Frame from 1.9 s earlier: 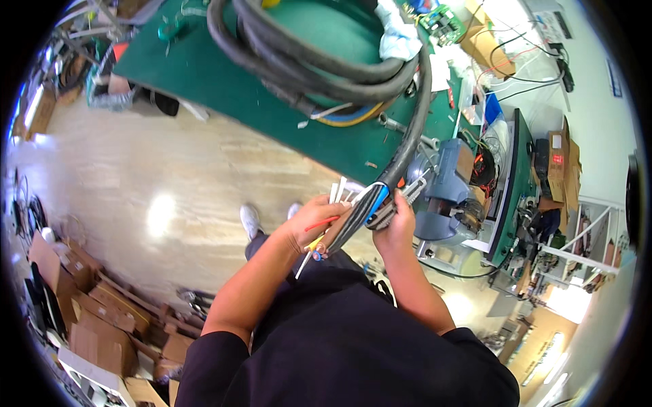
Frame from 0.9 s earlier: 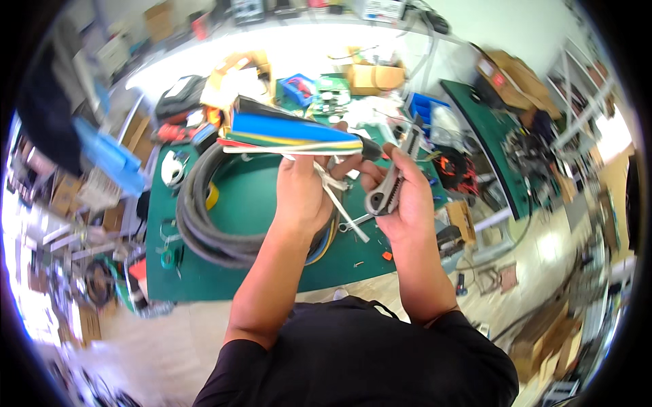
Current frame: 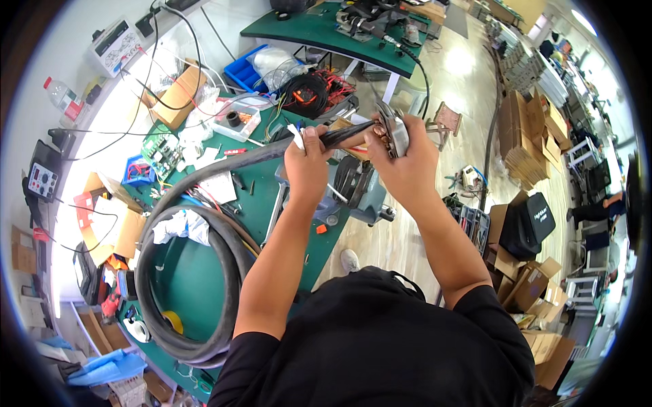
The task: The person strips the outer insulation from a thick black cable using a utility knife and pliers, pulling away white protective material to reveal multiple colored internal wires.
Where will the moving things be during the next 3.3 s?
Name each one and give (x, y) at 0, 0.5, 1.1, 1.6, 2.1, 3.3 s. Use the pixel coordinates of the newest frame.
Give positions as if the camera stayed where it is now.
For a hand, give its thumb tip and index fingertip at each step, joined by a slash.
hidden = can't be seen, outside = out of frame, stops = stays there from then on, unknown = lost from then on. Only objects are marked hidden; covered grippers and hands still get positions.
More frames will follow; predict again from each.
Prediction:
thick black multi-core cable: (279, 149) (253, 135) (177, 242) (316, 284) (299, 281) (276, 279)
silver utility knife: (393, 130) (348, 23) (404, 173) (418, 244) (387, 272) (308, 292)
bunch of white cable filler strips: (298, 137) (260, 141) (170, 238) (349, 306) (340, 297) (336, 282)
left hand: (306, 128)/(325, 139) (267, 122)/(290, 140) (164, 223)/(206, 257) (355, 306)/(346, 315) (336, 290)/(331, 294) (335, 274)/(329, 277)
right hand: (371, 138)/(389, 117) (338, 41)/(350, 24) (232, 12)/outside (410, 256)/(421, 256) (379, 276)/(385, 275) (302, 307)/(302, 303)

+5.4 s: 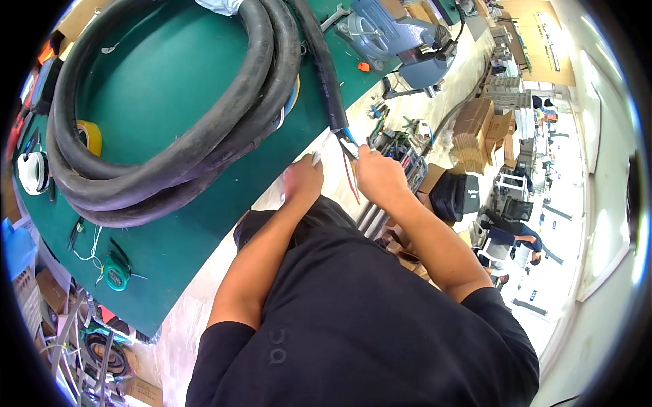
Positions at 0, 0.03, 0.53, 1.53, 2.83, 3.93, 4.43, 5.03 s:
thick black multi-core cable: (336, 117) (337, 118) (336, 117) (335, 118) (337, 117) (345, 107) (352, 111) (347, 103)
silver utility knife: (350, 150) (351, 149) (367, 159) (365, 160) (353, 144) (338, 131) (341, 127) hidden
bunch of white cable filler strips: (317, 158) (317, 158) (326, 142) (316, 154) (324, 136) (336, 131) (344, 132) (344, 129)
left hand: (316, 161)/(310, 163) (317, 161)/(310, 163) (321, 155)/(317, 136) (319, 153)/(313, 154) (327, 136)/(328, 145) (337, 134)/(340, 139) (342, 141)/(338, 135) (342, 139)/(337, 133)
right hand: (357, 162)/(367, 160) (358, 162)/(369, 160) (367, 172)/(376, 164) (364, 169)/(371, 160) (366, 155)/(373, 148) (361, 149)/(363, 144) (367, 138)/(369, 133) (363, 137)/(363, 131)

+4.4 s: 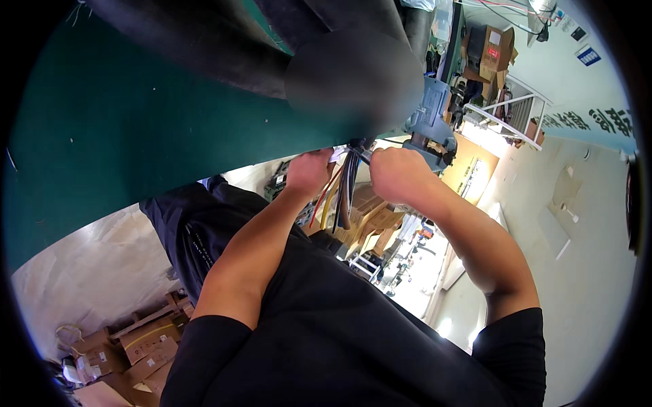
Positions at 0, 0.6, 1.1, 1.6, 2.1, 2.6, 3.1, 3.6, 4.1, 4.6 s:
thick black multi-core cable: (361, 144) (365, 137) (369, 134) (368, 130) (367, 126) (380, 111) stops
right hand: (387, 181)/(386, 177) (385, 178)/(381, 172) (386, 182)/(383, 175) (383, 170)/(379, 167) (377, 169)/(376, 165) (368, 165)/(369, 163) (366, 160)/(367, 160) (365, 160)/(369, 163) (361, 162)/(365, 161) (358, 163)/(362, 163)

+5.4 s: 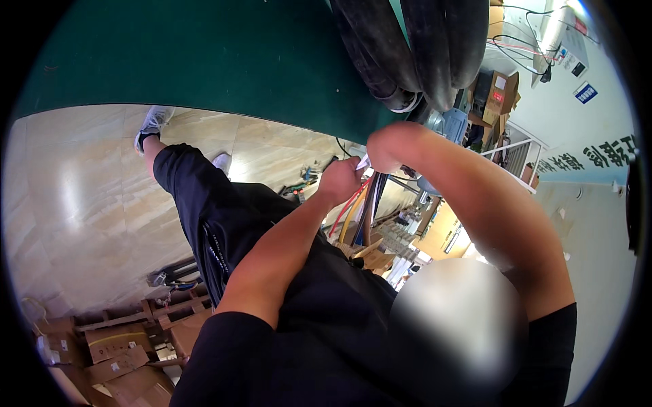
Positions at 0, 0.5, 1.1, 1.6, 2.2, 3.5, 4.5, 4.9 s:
thick black multi-core cable: (416, 116) (402, 139) (353, 139) (358, 130) (350, 110) (374, 146) (473, 163) (552, 161)
silver utility knife: hidden (411, 166) (379, 202) (324, 194) (315, 191) (250, 31) (230, 21) (230, 21)
bunch of white cable filler strips: (363, 164) (361, 164) (333, 153) (334, 184) hidden (334, 157) (425, 164) (533, 132)
left hand: (361, 170)/(360, 164) (359, 169)/(353, 166) (336, 158)/(337, 163) (347, 156)/(332, 175) (317, 143)/(307, 162) (348, 158)/(320, 162) (427, 172)/(414, 180) (522, 147)/(523, 145)
right hand: (391, 164)/(388, 166) (417, 181)/(427, 182) (382, 210)/(385, 203) (370, 198)/(359, 199) (374, 188)/(363, 181) (301, 84)/(335, 35) (484, 204)/(470, 199) (570, 196)/(557, 179)

